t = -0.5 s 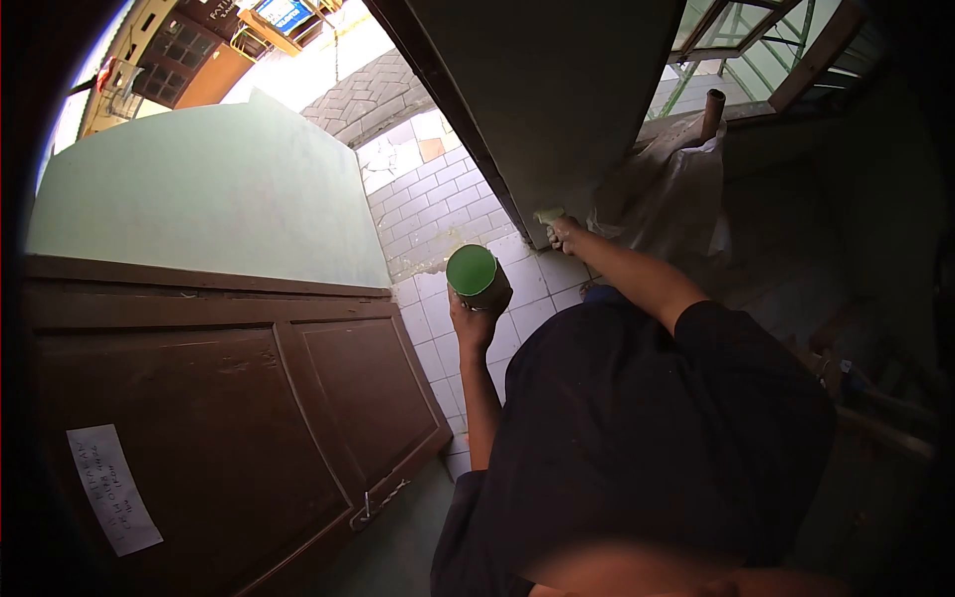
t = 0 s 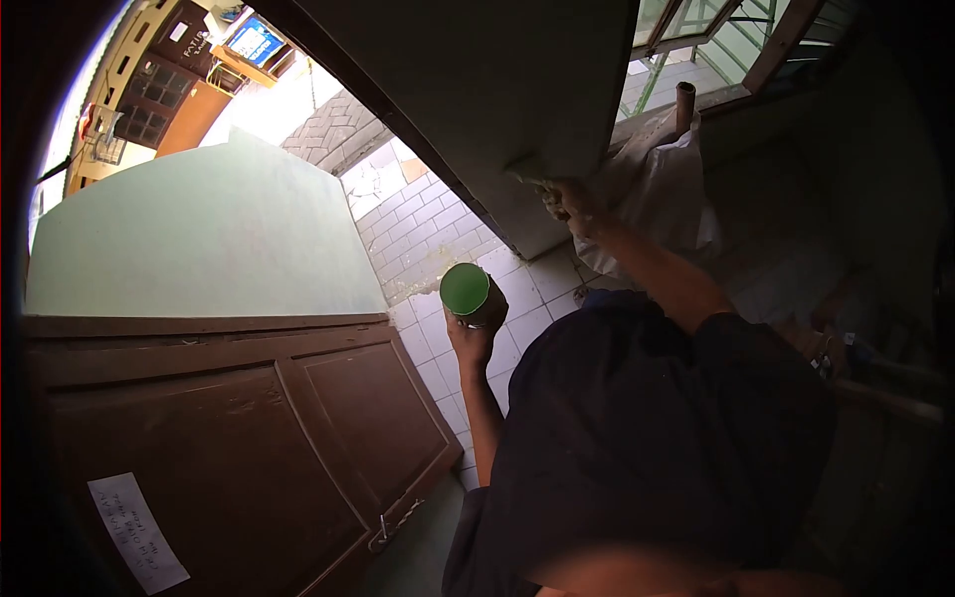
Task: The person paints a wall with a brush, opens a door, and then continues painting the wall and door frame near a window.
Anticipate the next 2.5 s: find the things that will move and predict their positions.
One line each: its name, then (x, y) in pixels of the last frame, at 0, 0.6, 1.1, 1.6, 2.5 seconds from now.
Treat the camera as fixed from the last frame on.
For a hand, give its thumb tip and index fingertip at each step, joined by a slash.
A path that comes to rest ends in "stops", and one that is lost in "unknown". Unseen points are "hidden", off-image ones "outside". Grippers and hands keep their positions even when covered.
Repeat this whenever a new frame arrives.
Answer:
cup of green paint: (469, 293) (505, 265) (550, 256) (564, 280) (516, 370)
wide paintbrush: (533, 176) (585, 182) (589, 161) (610, 205) (554, 413)
left hand: (497, 306)/(465, 286) (535, 287)/(498, 259) (581, 275)/(547, 250) (584, 297)/(550, 265) (541, 379)/(493, 347)
right hand: (543, 184)/(541, 192) (583, 189)/(582, 190) (594, 170)/(595, 185) (635, 215)/(630, 216) (595, 402)/(596, 393)

